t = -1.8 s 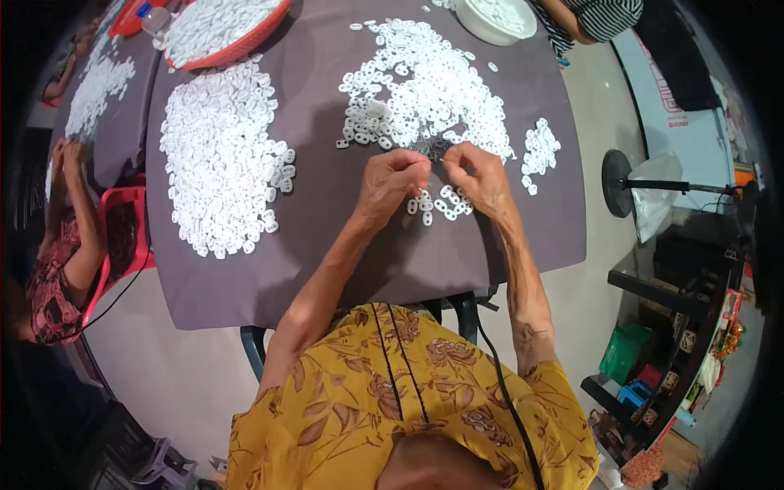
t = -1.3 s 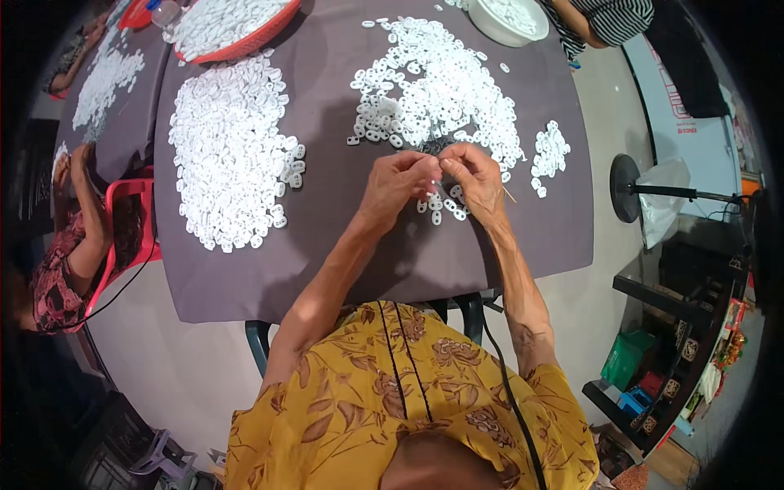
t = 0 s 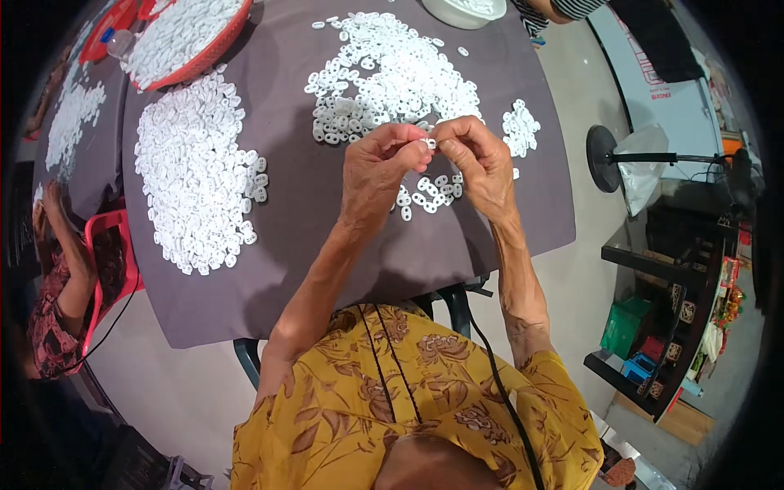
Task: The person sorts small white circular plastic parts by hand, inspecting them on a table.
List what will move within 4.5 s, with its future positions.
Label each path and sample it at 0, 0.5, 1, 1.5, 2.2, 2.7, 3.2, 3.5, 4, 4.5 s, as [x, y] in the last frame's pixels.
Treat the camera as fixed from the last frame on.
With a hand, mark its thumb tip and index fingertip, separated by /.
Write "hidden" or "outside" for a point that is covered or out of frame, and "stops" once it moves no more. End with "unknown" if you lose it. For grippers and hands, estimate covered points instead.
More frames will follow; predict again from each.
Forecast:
small white plastic part: [429, 143] [425, 144] [432, 151] [433, 153] [438, 159] [433, 148] [392, 136] [396, 139] [413, 140] [410, 136]
white oval plastic part: hidden hidden hidden hidden hidden hidden [422, 185] [424, 165] [425, 142] [429, 145]
left hand: [426, 147]/[430, 140] [423, 143]/[426, 135] [430, 152]/[434, 140] [428, 155]/[434, 136] [429, 155]/[431, 142] [424, 151]/[428, 144] [384, 128]/[389, 131] [391, 131]/[395, 134] [410, 139]/[417, 141] [408, 136]/[413, 135]
right hand: [444, 142]/[441, 143] [446, 143]/[444, 143] [446, 144]/[443, 146] [443, 149]/[442, 150] [453, 150]/[442, 146] [436, 152]/[434, 151] [434, 184]/[425, 175] [431, 167]/[424, 162] [434, 143]/[426, 140] [437, 152]/[432, 140]

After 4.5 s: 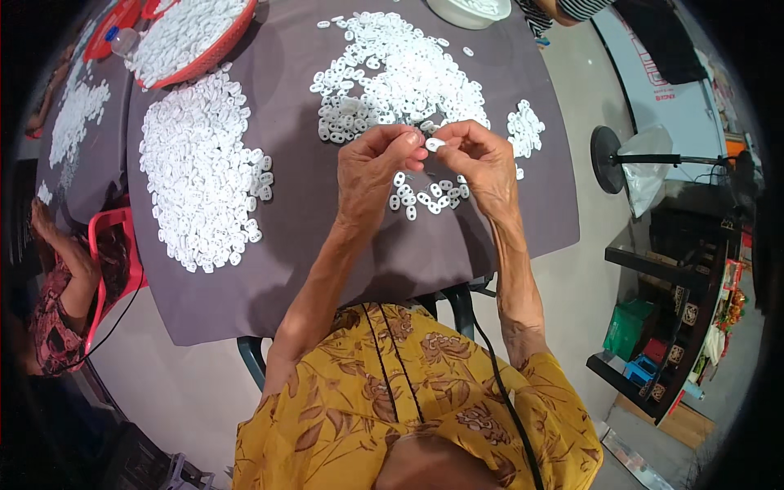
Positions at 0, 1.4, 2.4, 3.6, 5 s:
small white plastic part: [415, 136] [430, 145] [428, 152] [428, 156] [430, 160]
left hand: [414, 136]/[419, 134] [427, 146]/[435, 145] [428, 153]/[429, 148] [424, 147]/[429, 159] [425, 149]/[431, 163]
right hand: [442, 151]/[438, 140] [450, 134]/[447, 126] [444, 145]/[441, 137] [423, 167]/[430, 145] [424, 170]/[432, 152]

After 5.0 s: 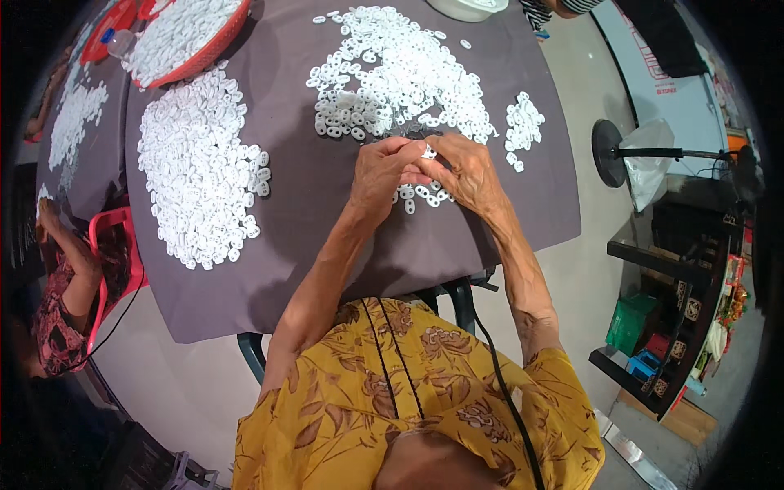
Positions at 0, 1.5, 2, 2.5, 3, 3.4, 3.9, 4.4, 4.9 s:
small white plastic part: [428, 153] [278, 163] hidden hidden hidden hidden hidden hidden hidden
white oval plastic part: [429, 152] [279, 163] hidden hidden hidden hidden hidden hidden hidden
small white plastic part: hidden hidden hidden hidden hidden hidden hidden [409, 125] [432, 135]
left hand: [422, 142]/[429, 155] [269, 159]/[275, 159] [329, 170]/[324, 162] [415, 176]/[414, 186] [364, 135]/[358, 126] [385, 144]/[384, 127] [385, 145]/[389, 132] [405, 121]/[408, 123] [430, 136]/[432, 131]
right hand: [422, 163]/[429, 145] [443, 123]/[442, 116] [433, 166]/[434, 161] [427, 182]/[431, 181] [439, 154]/[439, 156] [443, 145]/[441, 148] [442, 140]/[439, 143] [445, 129]/[441, 131] [454, 135]/[452, 134]

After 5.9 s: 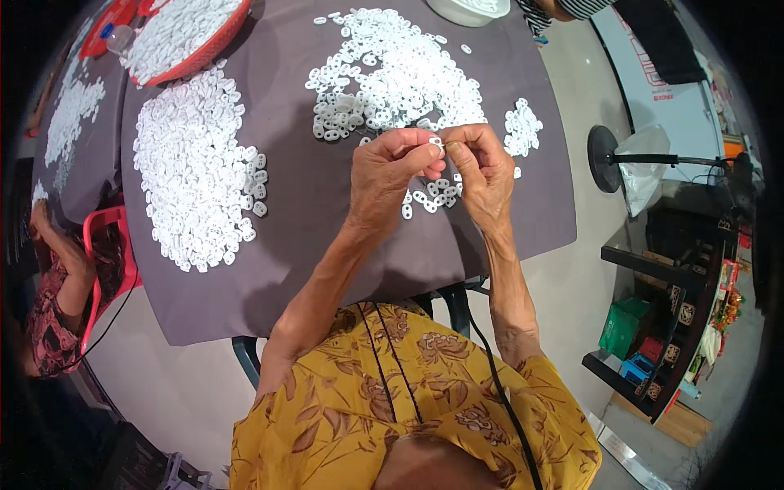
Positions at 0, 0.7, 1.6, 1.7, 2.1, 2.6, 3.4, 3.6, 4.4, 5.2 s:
small white plastic part: [436, 146] [433, 143] [384, 125] [384, 125] [387, 129] [389, 130] [415, 137] [424, 140] [425, 144] [430, 148]
white oval plastic part: hidden hidden [423, 123] [423, 123] [416, 126] [409, 126] [431, 139] [440, 136] [437, 135] [432, 145]
left hand: [436, 148]/[437, 141] [430, 144]/[432, 139] [381, 123]/[383, 123] [382, 125]/[384, 123] [386, 128]/[386, 129] [386, 130]/[388, 130] [410, 138]/[412, 136] [422, 143]/[424, 141] [428, 147]/[434, 144] [428, 150]/[431, 146]
right hand: [451, 143]/[448, 144] [449, 143]/[444, 140] [445, 137]/[442, 126] [439, 130]/[437, 122] [427, 130]/[426, 126] [415, 133]/[416, 124] [434, 148]/[427, 130] [446, 143]/[438, 124] [445, 141]/[437, 124] [443, 153]/[433, 139]

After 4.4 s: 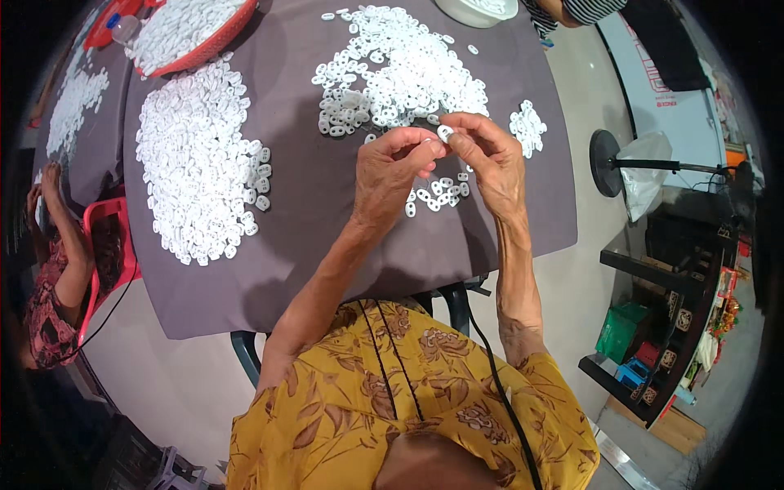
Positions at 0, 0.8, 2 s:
white oval plastic part: [445, 134] [439, 144] [438, 150]
right hand: [452, 140]/[445, 123] [450, 152]/[440, 138] [430, 163]/[438, 140]

